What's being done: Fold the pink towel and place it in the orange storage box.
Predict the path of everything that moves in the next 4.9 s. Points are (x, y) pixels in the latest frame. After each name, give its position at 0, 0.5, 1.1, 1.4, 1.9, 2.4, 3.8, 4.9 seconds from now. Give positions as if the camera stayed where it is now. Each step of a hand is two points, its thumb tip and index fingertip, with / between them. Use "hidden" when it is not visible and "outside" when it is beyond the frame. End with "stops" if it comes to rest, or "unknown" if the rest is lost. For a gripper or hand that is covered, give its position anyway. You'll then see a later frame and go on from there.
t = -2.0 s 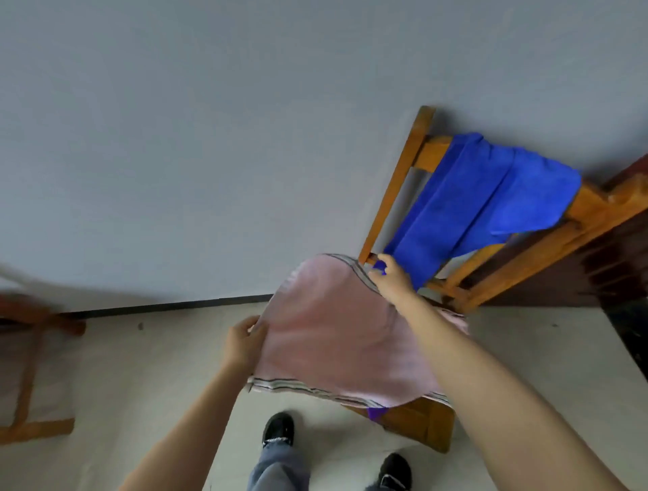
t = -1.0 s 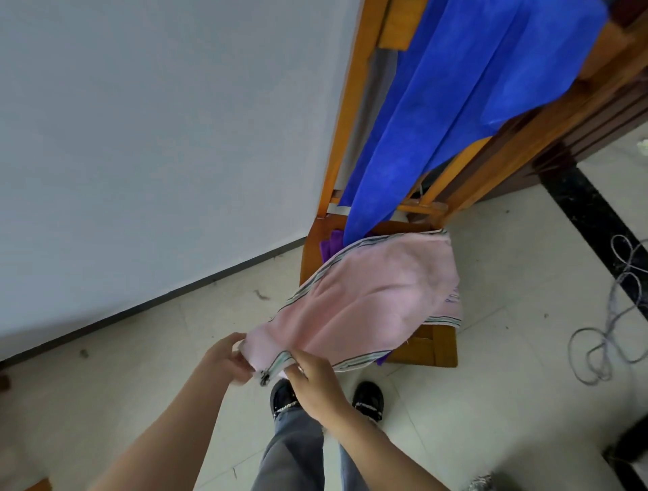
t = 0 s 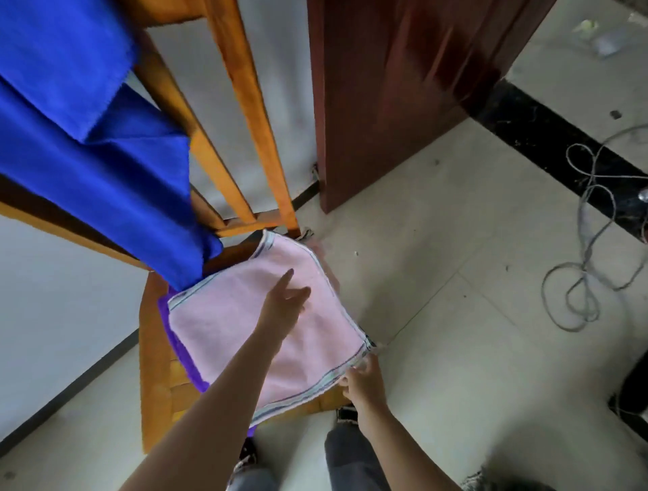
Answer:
pink towel with striped edges: (258, 324) (282, 326) (285, 316) (290, 320) (290, 327) (295, 335) (232, 361) outside
left hand: (308, 286)/(293, 266) (278, 264)/(270, 248) (286, 241)/(277, 252) (322, 244)/(319, 251) (327, 242)/(317, 247) (284, 277)/(278, 281) (156, 386)/(155, 388) unknown
right hand: (349, 365)/(349, 351) (359, 339)/(372, 339) (364, 347)/(358, 352) (351, 347)/(344, 350) (357, 334)/(346, 332) (351, 349)/(344, 350) (312, 347)/(304, 348) (88, 54)/outside

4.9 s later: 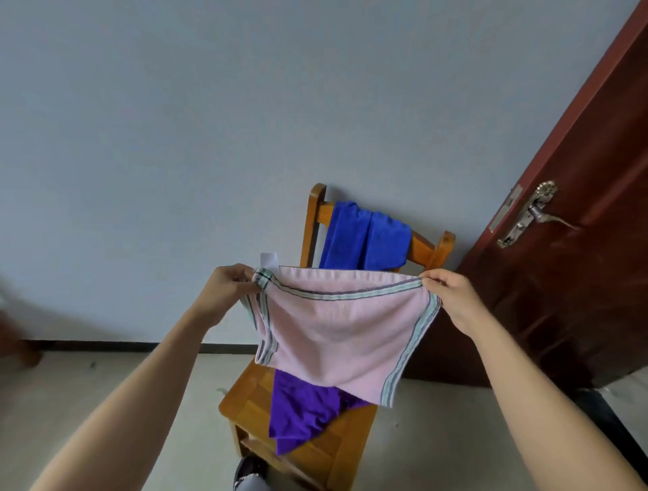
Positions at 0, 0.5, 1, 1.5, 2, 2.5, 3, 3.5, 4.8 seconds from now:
pink towel with striped edges: (339, 329) (302, 320) (301, 330) (309, 309) (291, 403) (289, 401) (292, 408) (293, 412) (293, 385)
left hand: (257, 290)/(256, 287) (205, 270)/(201, 261) (215, 266)/(229, 267) (214, 315)/(230, 308) (207, 433)/(216, 424) (228, 393)/(229, 388) (242, 423)/(239, 402) (255, 432)/(258, 411) (259, 405)/(265, 411)
right hand: (421, 282)/(416, 279) (398, 263)/(392, 263) (384, 304)/(380, 300) (390, 326)/(385, 325) (363, 430)/(361, 431) (347, 380)/(349, 381) (337, 402)/(356, 397) (339, 401)/(343, 403) (286, 386)/(291, 384)

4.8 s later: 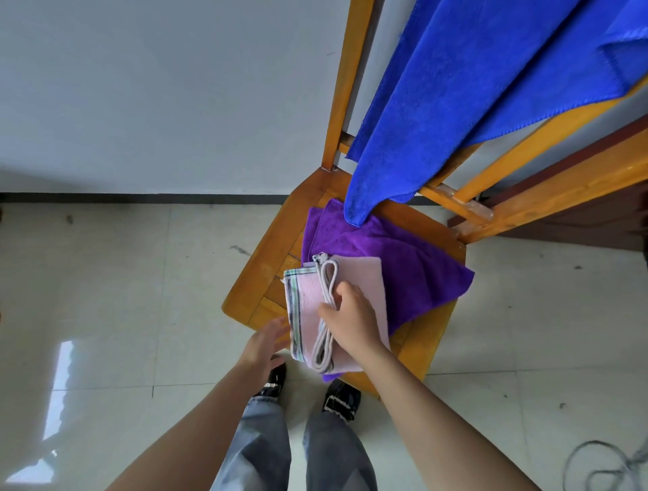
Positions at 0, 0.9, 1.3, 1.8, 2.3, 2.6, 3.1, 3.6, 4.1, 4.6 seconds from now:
pink towel with striped edges: (336, 304) (334, 309) (334, 308) (370, 342) hidden hidden hidden hidden hidden hidden
left hand: (280, 318)/(290, 318) (320, 363)/(332, 322) (295, 377)/(318, 339) (298, 404)/(320, 364) unknown
right hand: (323, 301)/(333, 305) (371, 368)/(352, 339) (367, 360)/(356, 346) (426, 385)/(405, 364) unknown

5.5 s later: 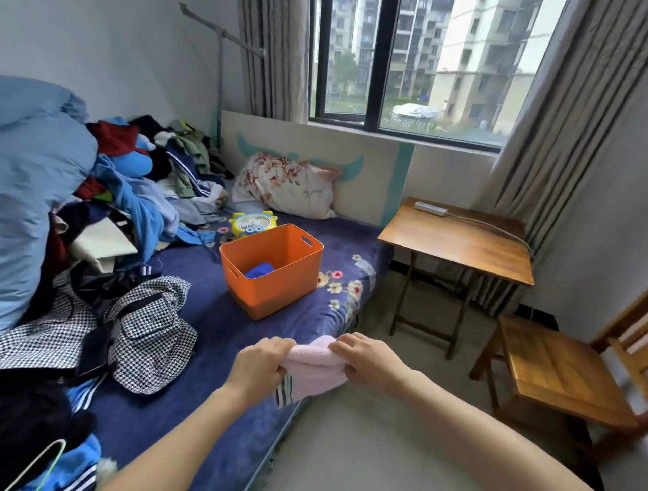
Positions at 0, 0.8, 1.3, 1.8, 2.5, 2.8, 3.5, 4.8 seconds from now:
pink towel with striped edges: (312, 368) (397, 282) (359, 252) (306, 220) (295, 230) (281, 230) (294, 276) (299, 253)
left hand: (275, 371)/(288, 355) (378, 276)/(382, 273) (343, 260)/(347, 249) (292, 228)/(296, 217) (280, 234)/(282, 230) (278, 253)/(276, 239) (296, 285)/(296, 284) (283, 224)/(279, 227)
right hand: (349, 363)/(337, 350) (418, 280)/(406, 274) (369, 247)/(359, 244) (320, 220)/(310, 218) (303, 223)/(296, 225) (299, 229)/(293, 229) (307, 278)/(300, 279) (309, 215)/(300, 211)

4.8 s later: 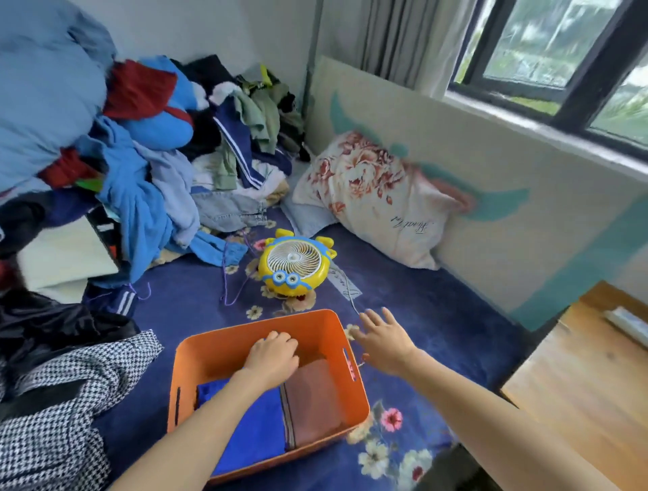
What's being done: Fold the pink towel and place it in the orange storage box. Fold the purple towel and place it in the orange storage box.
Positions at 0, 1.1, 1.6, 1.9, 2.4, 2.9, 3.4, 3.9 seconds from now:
left hand: (296, 350)/(293, 342) outside unknown
right hand: (361, 347)/(349, 321) (253, 446)/(202, 431) unknown

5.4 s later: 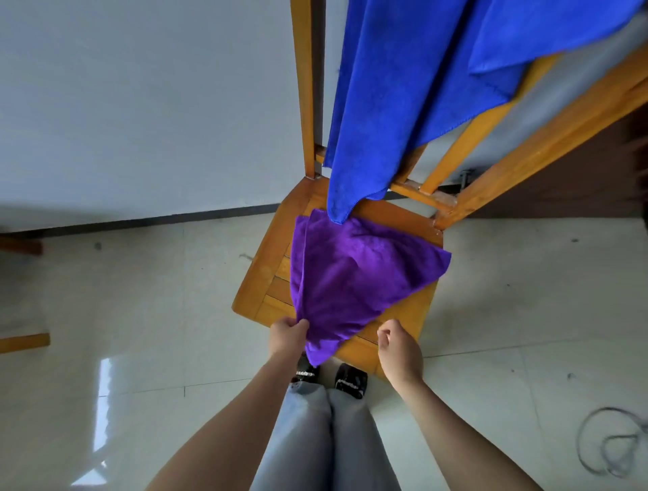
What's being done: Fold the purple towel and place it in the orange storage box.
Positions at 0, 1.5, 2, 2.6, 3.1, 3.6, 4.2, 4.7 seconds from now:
purple towel: (349, 273) (165, 322) (153, 270) (186, 82) outside hidden (504, 427) (480, 449)

